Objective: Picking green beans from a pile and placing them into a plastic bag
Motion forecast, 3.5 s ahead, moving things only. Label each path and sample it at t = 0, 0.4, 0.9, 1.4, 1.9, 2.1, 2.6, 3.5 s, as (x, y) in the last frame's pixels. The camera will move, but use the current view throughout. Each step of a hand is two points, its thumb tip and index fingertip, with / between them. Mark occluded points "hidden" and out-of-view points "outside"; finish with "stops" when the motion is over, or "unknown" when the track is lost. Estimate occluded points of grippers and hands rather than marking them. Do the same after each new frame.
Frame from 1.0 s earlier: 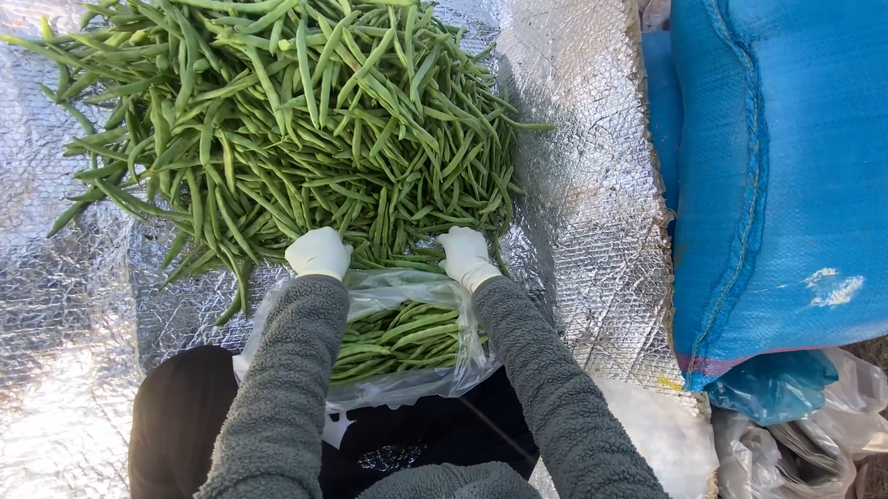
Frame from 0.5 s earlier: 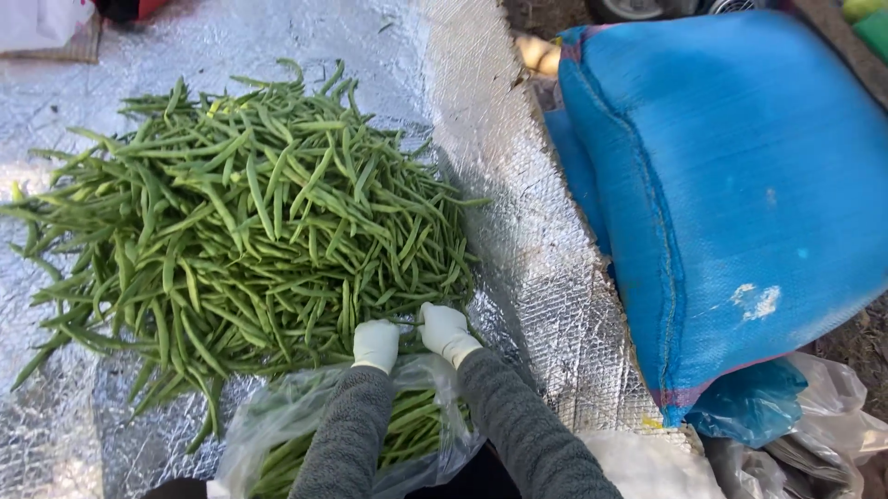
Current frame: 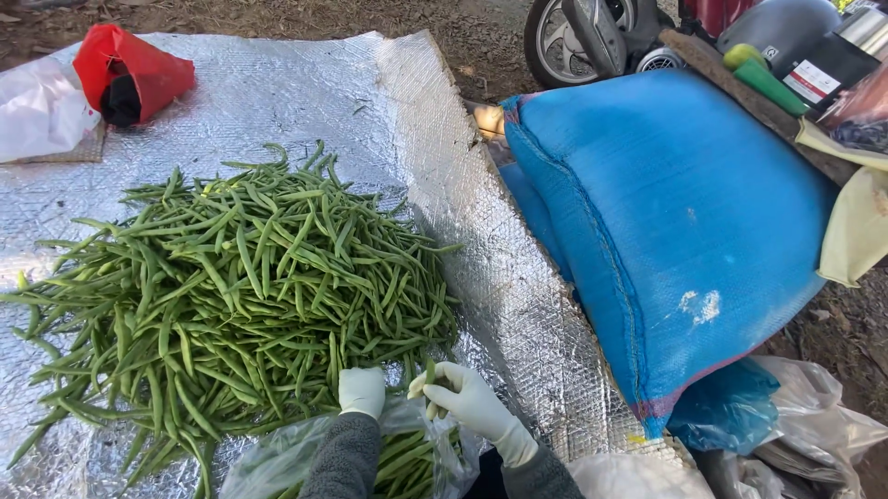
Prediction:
small bunch of green beans: (430, 385) (473, 357) (406, 400) hidden hidden hidden hidden hidden
green bean: hidden (357, 397) (330, 426) hidden hidden hidden hidden hidden
green bean: hidden hidden hidden hidden hidden hidden (317, 403) (304, 430)
left hand: (369, 376)/(368, 379) (333, 415)/(350, 394) (320, 438)/(323, 441) (327, 405)/(326, 402) (324, 346)/(317, 339) (309, 351)/(308, 351) (279, 430)/(292, 421) (299, 444)/(301, 445)
right hand: (425, 388)/(413, 385) (469, 357)/(457, 353) (421, 394)/(415, 393) (390, 339)/(386, 336) (384, 329)/(378, 320) (393, 328)/(389, 324) (428, 346)/(413, 347) (433, 381)/(437, 384)

